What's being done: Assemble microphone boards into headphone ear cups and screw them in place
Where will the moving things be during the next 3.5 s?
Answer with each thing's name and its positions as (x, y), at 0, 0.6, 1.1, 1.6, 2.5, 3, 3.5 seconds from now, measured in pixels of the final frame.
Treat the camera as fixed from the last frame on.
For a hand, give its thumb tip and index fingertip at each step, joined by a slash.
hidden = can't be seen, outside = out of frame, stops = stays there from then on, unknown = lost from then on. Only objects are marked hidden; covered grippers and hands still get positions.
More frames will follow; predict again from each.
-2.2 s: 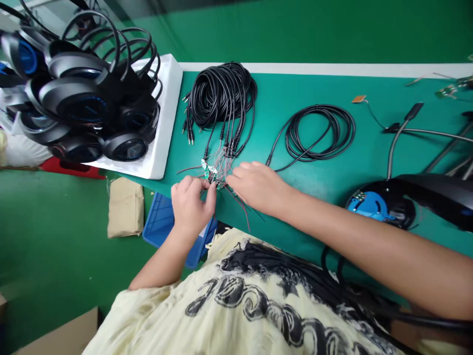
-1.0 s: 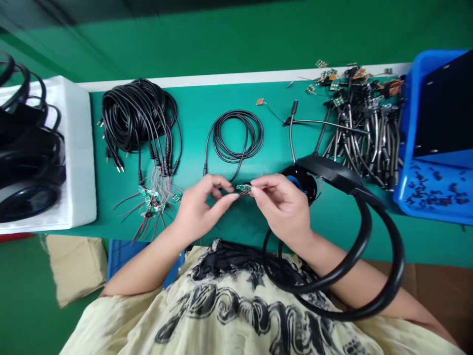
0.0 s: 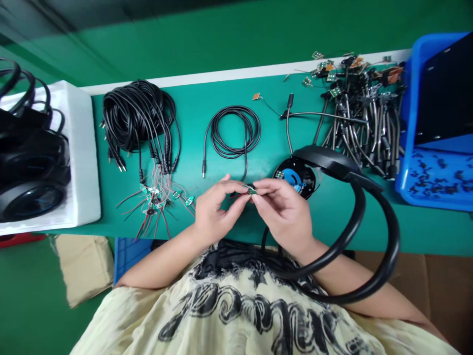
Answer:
black headphones with blue inner ear cups: (336, 202) (314, 203) (316, 197) (316, 192) (312, 193) (313, 192) (330, 185)
left hand: (248, 200)/(247, 192) (276, 195)/(279, 191) unknown
right hand: (254, 198)/(255, 185) (300, 194)/(312, 175) (322, 194)/(316, 191) (316, 194)/(312, 177) (318, 193)/(310, 179) (313, 197)/(308, 179) unknown

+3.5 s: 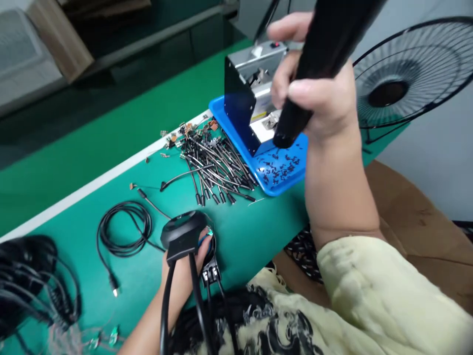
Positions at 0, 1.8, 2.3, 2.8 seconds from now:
black headphones with blue inner ear cups: (191, 261) (187, 277) (185, 278) (190, 270)
black electric screwdriver: (325, 54) (209, 166) (205, 176) (366, 3)
right hand: (296, 86)/(283, 21) (197, 252)/(180, 211) (201, 257)/(185, 203) (388, 12)/outside

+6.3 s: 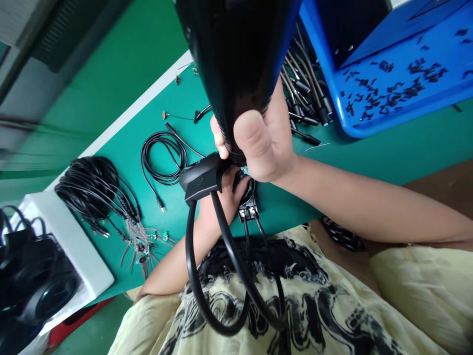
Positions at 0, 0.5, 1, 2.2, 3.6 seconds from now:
coiled black cable with circuit board: (164, 159) (164, 159) (164, 159) (163, 163) (163, 171)
left hand: (248, 177)/(238, 167) (248, 177)/(238, 169) (247, 178)/(239, 168) (209, 211)/(212, 196) (231, 182)/(224, 150)

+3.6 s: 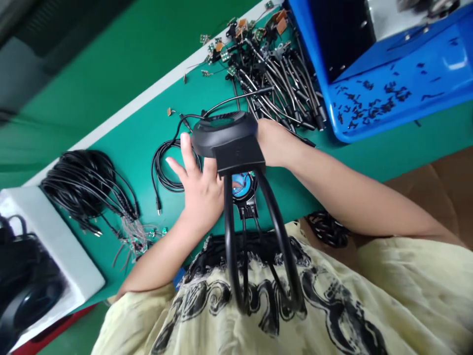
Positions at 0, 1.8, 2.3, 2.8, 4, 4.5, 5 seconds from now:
black headphones with blue inner ear cups: hidden (112, 81) (19, 36) stops
coiled black cable with circuit board: (171, 166) (76, 95) (39, 74) stops
black headphones with blue inner ear cups: hidden hidden outside outside outside (141, 219) (221, 223)
left hand: (236, 179)/(232, 147) (16, 73)/(31, 76) outside outside outside (123, 210)/(121, 176) (161, 215)/(180, 186)

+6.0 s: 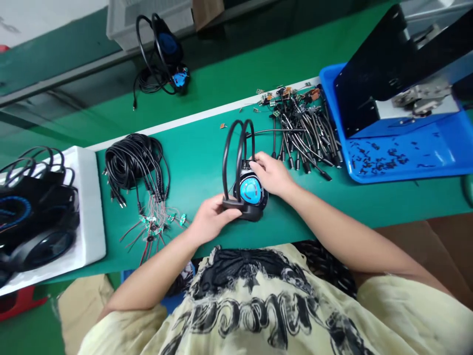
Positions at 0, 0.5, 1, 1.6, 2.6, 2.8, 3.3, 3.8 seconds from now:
black headphones with blue inner ear cups: (245, 177) (242, 174) (250, 164) (254, 165) (246, 175) (246, 178) (242, 177) (241, 176)
gooseneck microphone with small board: (279, 131) (265, 134) (295, 159) (266, 151) (268, 159) stops
left hand: (238, 213)/(236, 210) (242, 211)/(241, 211) (231, 188)/(245, 185) (260, 159)/(261, 175) (272, 197)/(272, 182) (263, 193)/(268, 185) (259, 189)/(264, 187) (258, 191)/(263, 186)
right hand: (250, 163)/(251, 163) (269, 132)/(264, 125) (312, 149)/(297, 145) (283, 158)/(274, 155) (274, 190)/(271, 183) (270, 190)/(271, 185) (265, 184)/(265, 182) (264, 187)/(262, 182)

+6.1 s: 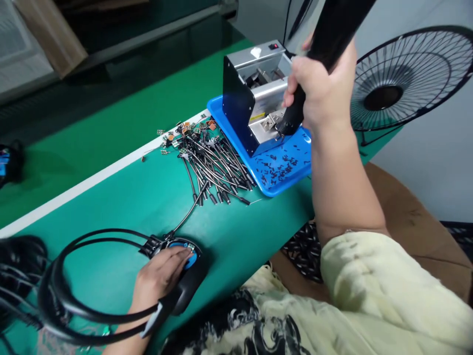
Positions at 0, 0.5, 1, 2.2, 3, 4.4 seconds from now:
black electric screwdriver: (325, 49) (206, 171) (192, 182) (198, 188) (252, 133) hidden
black headphones with blue inner ear cups: (137, 281) (154, 270) (157, 268) (165, 261) (162, 264) (151, 299)
gooseneck microphone with small board: (191, 211) (184, 228) hidden hidden (188, 226) (211, 266)
left hand: (185, 262)/(191, 254) (190, 262)/(194, 256) (185, 263)/(191, 259) (188, 258)/(195, 254) (185, 280)/(185, 272) (195, 303)/(200, 275)
right hand: (299, 63)/(314, 50) (139, 253)/(153, 212) (141, 266)/(151, 230) (148, 271)/(159, 242) (177, 236)/(173, 234) (223, 277)/(204, 264)

